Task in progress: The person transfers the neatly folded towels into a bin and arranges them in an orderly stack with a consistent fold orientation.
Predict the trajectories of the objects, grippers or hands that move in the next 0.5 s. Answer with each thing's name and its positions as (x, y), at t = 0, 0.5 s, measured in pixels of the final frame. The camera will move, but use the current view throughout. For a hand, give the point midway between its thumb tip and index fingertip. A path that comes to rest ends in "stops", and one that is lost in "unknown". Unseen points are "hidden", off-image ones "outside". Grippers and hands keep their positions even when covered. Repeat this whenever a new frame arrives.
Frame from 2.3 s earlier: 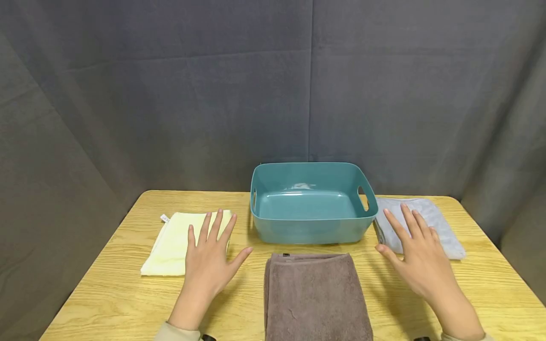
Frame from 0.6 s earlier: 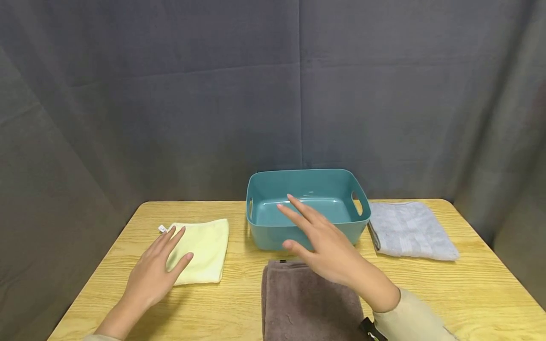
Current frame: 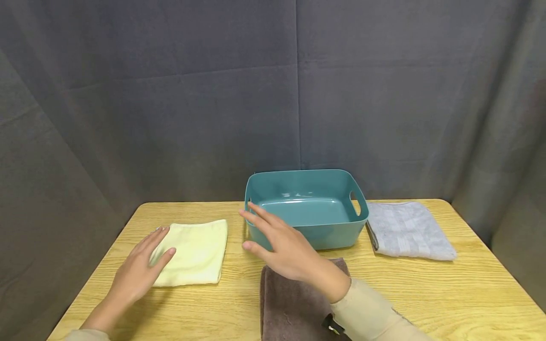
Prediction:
right hand: (244, 223) (224, 221)

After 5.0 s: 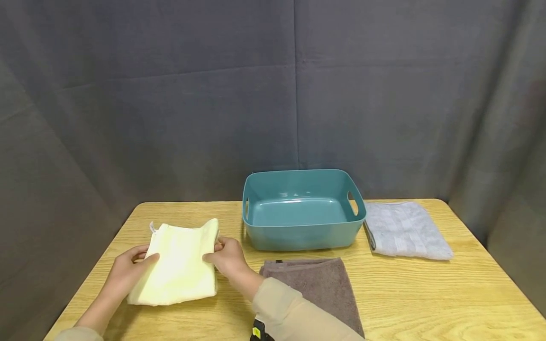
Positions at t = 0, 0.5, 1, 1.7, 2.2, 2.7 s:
pale yellow folded towel: (179, 263) (184, 267) (187, 267) (201, 267) (220, 267) (238, 265)
left hand: (164, 244) (167, 246) (167, 247) (174, 249) (190, 250) (208, 246)
right hand: (215, 243) (220, 243) (227, 244) (242, 242) (258, 239) (275, 241)

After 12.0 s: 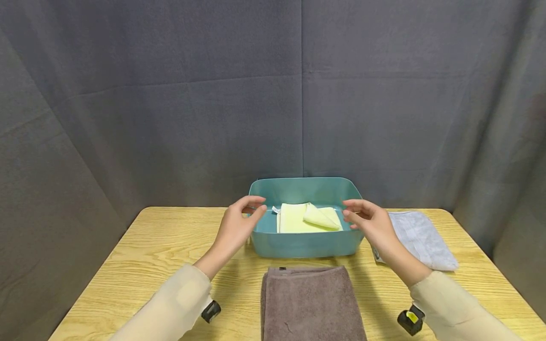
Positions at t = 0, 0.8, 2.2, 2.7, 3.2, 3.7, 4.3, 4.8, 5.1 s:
left hand: (268, 202) (257, 217) (264, 259) (265, 267) (267, 271) (270, 279) (269, 289) (275, 296) (276, 295)
right hand: (340, 205) (349, 218) (357, 259) (356, 269) (353, 275) (350, 279) (346, 286) (345, 291) (345, 294)

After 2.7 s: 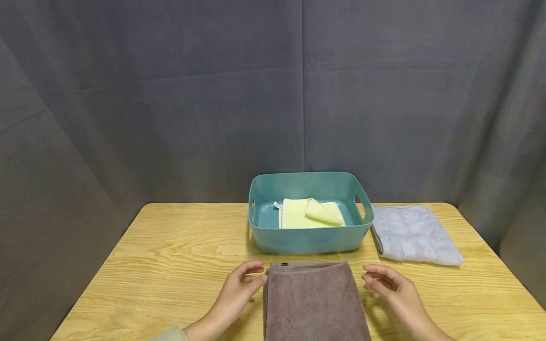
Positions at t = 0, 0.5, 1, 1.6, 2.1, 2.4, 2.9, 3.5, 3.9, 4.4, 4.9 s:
brown folded towel: (314, 304) (314, 304) (314, 304) (314, 306) (314, 307) (314, 307) (314, 306) (316, 304) (318, 303) (318, 303) (320, 295)
left hand: (267, 263) (269, 268) (272, 276) (271, 285) (277, 292) (278, 291) (277, 291) (277, 287) (278, 285) (275, 285) (274, 274)
right hand: (359, 265) (356, 271) (353, 275) (349, 282) (347, 287) (348, 290) (347, 286) (349, 282) (353, 281) (357, 279) (358, 265)

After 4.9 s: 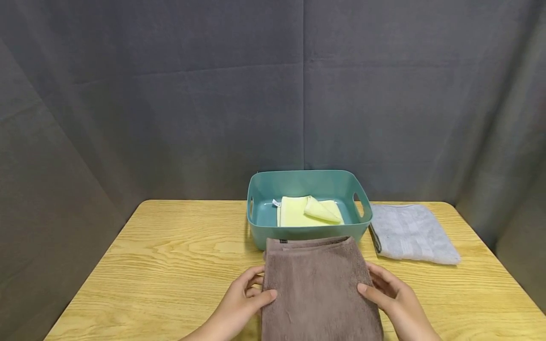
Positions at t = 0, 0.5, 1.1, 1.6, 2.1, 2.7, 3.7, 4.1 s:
brown folded towel: (318, 293) (318, 282) (318, 268) (317, 253) (315, 235) (312, 219) (312, 196) (311, 188)
left hand: (272, 272) (274, 261) (274, 246) (274, 234) (271, 220) (269, 206) (273, 185) (273, 177)
right hand: (356, 263) (355, 256) (356, 243) (357, 230) (354, 217) (350, 203) (350, 184) (347, 178)

